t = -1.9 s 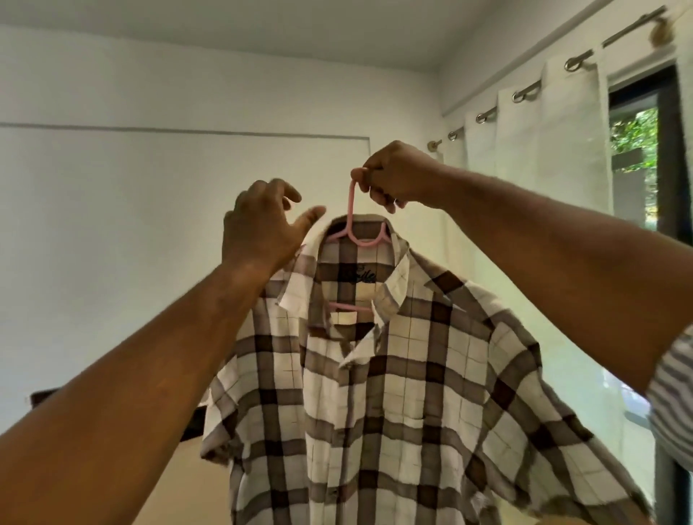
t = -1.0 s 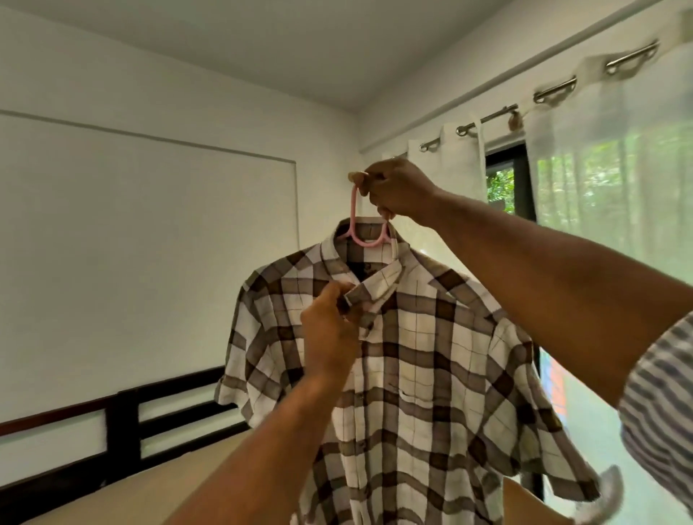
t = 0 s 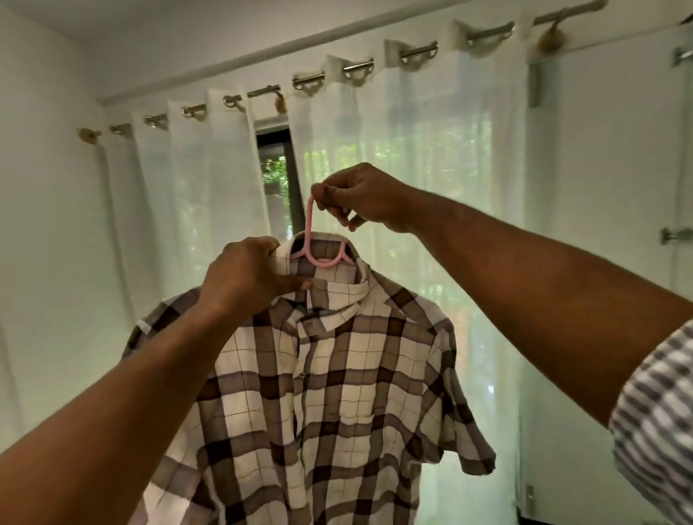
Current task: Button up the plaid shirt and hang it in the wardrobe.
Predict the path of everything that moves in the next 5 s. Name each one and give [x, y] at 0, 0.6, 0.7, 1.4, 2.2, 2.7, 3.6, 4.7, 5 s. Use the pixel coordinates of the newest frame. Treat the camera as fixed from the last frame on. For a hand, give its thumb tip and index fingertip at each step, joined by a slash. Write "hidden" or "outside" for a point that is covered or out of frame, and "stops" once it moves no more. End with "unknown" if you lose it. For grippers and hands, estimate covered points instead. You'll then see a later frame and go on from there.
brown and white plaid shirt: [319, 395] [472, 348] [485, 342] [590, 310] outside outside outside outside outside
pink plastic hanger: [319, 260] [466, 264] [480, 262] [584, 235] outside outside outside outside outside
left hand: [314, 282]/[287, 265] [466, 282]/[447, 267] [480, 280]/[463, 264] [588, 221]/[589, 223] outside outside outside outside outside
right hand: [312, 188]/[323, 211] [461, 216]/[467, 230] [473, 216]/[480, 229] [585, 198]/[592, 206] outside outside outside outside outside

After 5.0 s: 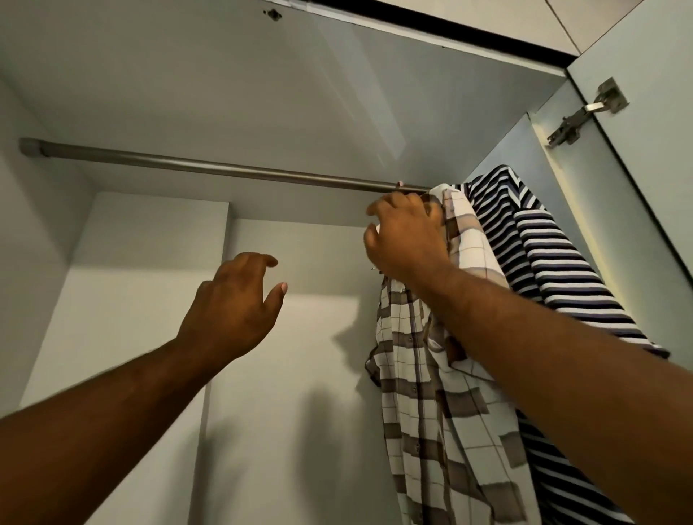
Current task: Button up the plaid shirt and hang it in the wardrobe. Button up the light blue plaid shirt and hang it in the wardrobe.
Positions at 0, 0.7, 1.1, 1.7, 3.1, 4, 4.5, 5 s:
left hand: [283, 284]/[272, 262] [166, 341]/[158, 270] unknown
right hand: [369, 224]/[370, 208] [232, 331]/[246, 281] unknown

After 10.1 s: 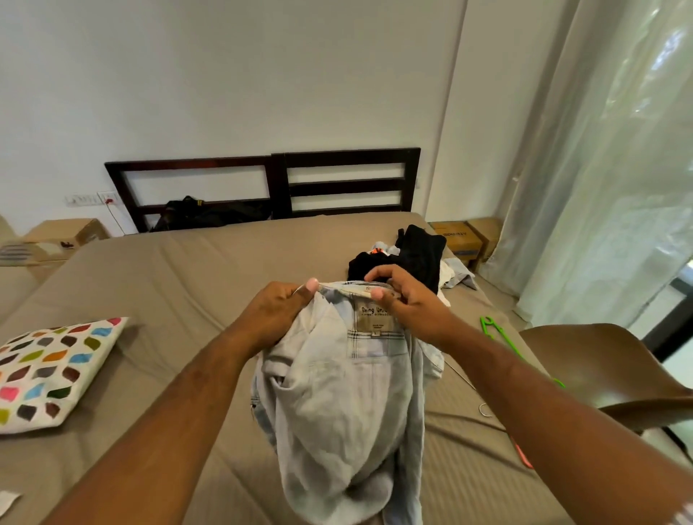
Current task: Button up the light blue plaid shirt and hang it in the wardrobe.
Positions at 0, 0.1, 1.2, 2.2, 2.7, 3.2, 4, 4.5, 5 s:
light blue plaid shirt: [346, 401] [346, 401] [371, 386] [341, 361] [356, 353] [379, 317] [320, 342] [282, 375] [302, 388]
left hand: [318, 278]/[296, 309] [316, 275]/[298, 311] [294, 253]/[294, 246] [324, 230]/[331, 237] [336, 295]/[325, 289] [258, 304]/[266, 318] [199, 290]/[204, 306] [194, 333]/[183, 329] [269, 465]/[256, 473]
right hand: [367, 293]/[366, 281] [362, 314]/[358, 285] [404, 286]/[416, 276] [340, 207]/[340, 241] [363, 219]/[359, 225] [437, 197]/[446, 216] [383, 228]/[385, 237] [287, 289]/[316, 283] [349, 424]/[356, 413]

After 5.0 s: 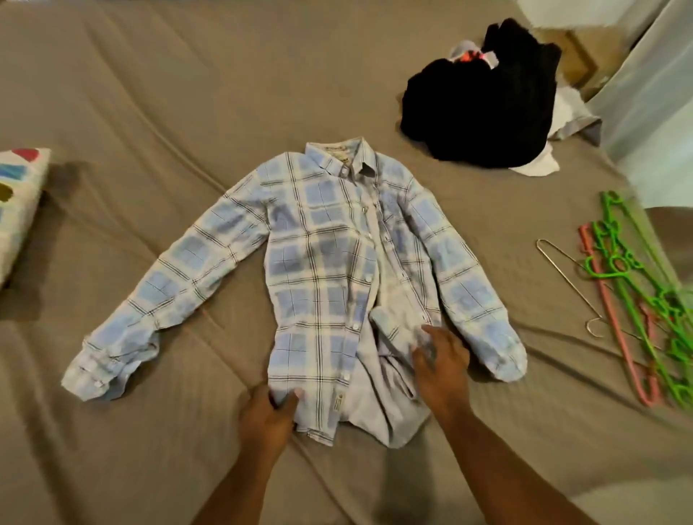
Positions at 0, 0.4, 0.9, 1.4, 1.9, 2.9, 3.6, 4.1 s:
light blue plaid shirt: [344, 287] [337, 293] [348, 294] [355, 304] [365, 304] [363, 312] [358, 312] [358, 315]
left hand: [302, 391]/[284, 393] [265, 456]/[265, 467] [379, 395]/[359, 403] [431, 414]/[423, 411] [430, 416]/[436, 430] [369, 444]/[358, 425] [328, 479]/[328, 450] [335, 444]/[338, 438]
right hand: [417, 346]/[426, 329] [405, 361]/[402, 338] [451, 350]/[475, 315] [606, 249]/[624, 237] [455, 382]/[464, 402] [441, 420]/[446, 399] [448, 446]/[441, 430] [403, 469]/[391, 478]

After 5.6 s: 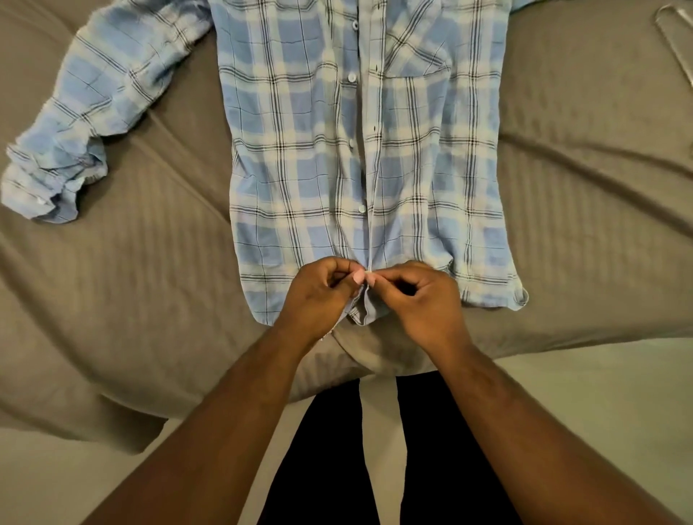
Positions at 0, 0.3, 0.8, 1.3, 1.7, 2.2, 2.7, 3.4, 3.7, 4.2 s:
left hand: [359, 272]/[363, 273] [365, 261]/[364, 266] [355, 257]/[357, 262] [367, 262]/[364, 263] [362, 271]/[360, 268] [375, 288]/[374, 282] [366, 217]/[370, 208] [362, 212]/[362, 210] [364, 214]/[364, 210] [364, 207]/[360, 212]
right hand: [372, 276]/[371, 278] [366, 278]/[372, 278] [369, 275]/[369, 269] [370, 271]/[371, 262] [375, 265]/[370, 268] [365, 226]/[378, 218] [379, 214]/[378, 214] [379, 218]/[375, 216] [384, 215]/[376, 226] [371, 216]/[374, 221]

